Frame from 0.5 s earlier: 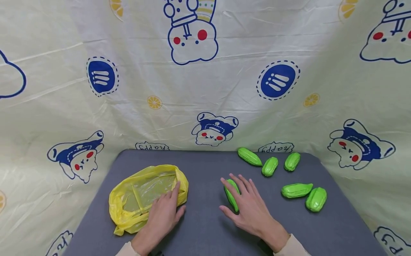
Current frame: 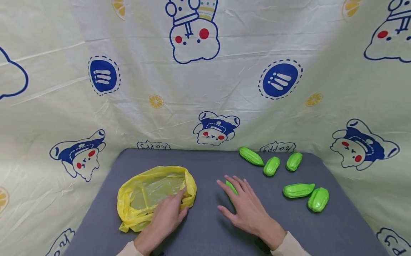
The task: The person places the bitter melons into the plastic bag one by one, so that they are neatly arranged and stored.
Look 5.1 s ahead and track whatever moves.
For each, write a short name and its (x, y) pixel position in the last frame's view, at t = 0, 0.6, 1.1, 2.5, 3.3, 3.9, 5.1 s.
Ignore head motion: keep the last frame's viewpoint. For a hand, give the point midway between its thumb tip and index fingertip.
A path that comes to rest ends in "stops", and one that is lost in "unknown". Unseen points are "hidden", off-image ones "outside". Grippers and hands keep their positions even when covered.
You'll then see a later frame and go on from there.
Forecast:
yellow plastic bag: (157, 198) (169, 197) (179, 199) (182, 198) (189, 198) (190, 200) (191, 202)
left hand: (195, 196) (208, 202) (218, 210) (169, 185) (169, 192) stops
right hand: (224, 193) (219, 193) (218, 196) (219, 197) (223, 195) (226, 194) (239, 189)

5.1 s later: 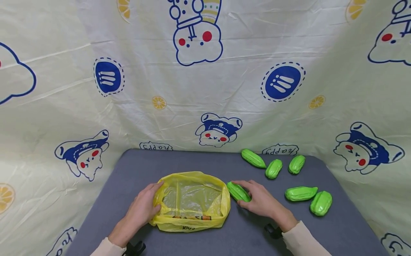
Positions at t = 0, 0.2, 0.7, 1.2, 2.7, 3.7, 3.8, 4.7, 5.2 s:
green bitter melon: (239, 193) (239, 193) (239, 192) (240, 187) (195, 191) (178, 202) stops
right hand: (241, 190) (241, 190) (242, 189) (243, 183) (197, 184) (184, 194) (184, 194) (192, 192) (203, 187)

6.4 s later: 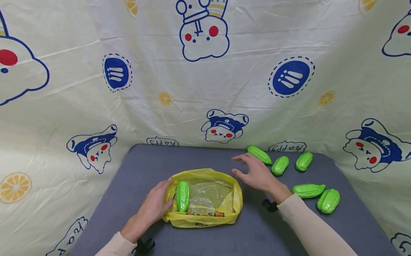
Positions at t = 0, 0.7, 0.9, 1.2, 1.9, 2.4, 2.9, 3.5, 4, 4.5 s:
right hand: (239, 165) (253, 158) (256, 156) (259, 153) (260, 152) stops

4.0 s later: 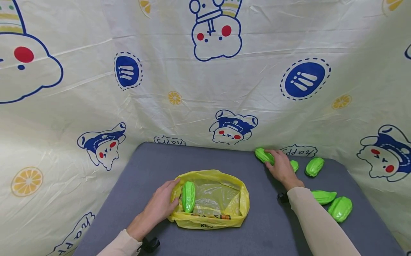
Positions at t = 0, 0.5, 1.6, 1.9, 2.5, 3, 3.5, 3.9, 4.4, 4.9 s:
green bitter melon: (266, 157) (266, 157) (262, 159) (260, 160) (258, 162) (254, 162) (251, 164) (249, 166) (245, 168) (243, 170)
right hand: (271, 156) (271, 156) (267, 157) (265, 158) (263, 159) (260, 160) (256, 161) (254, 163) (250, 165) (248, 167)

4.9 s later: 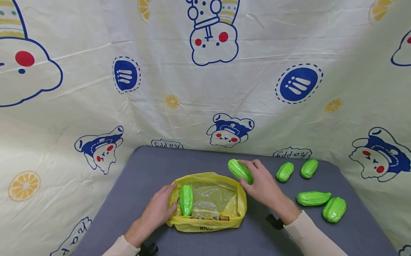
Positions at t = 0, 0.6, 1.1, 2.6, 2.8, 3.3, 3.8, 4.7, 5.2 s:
green bitter melon: (241, 172) (237, 174) (234, 177) (218, 188) (217, 189) (213, 193) (210, 194) (205, 195) (201, 198)
right hand: (246, 169) (242, 171) (239, 174) (223, 182) (221, 183) (218, 185) (215, 184) (209, 186) (206, 187)

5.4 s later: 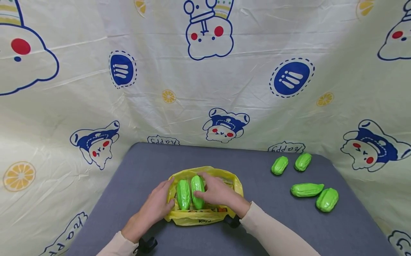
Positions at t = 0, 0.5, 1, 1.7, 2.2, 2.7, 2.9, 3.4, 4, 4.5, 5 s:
right hand: (203, 182) (204, 185) (207, 185) (214, 184) (224, 181) (238, 178) (244, 177) (254, 178) (272, 179) (285, 182) (296, 184)

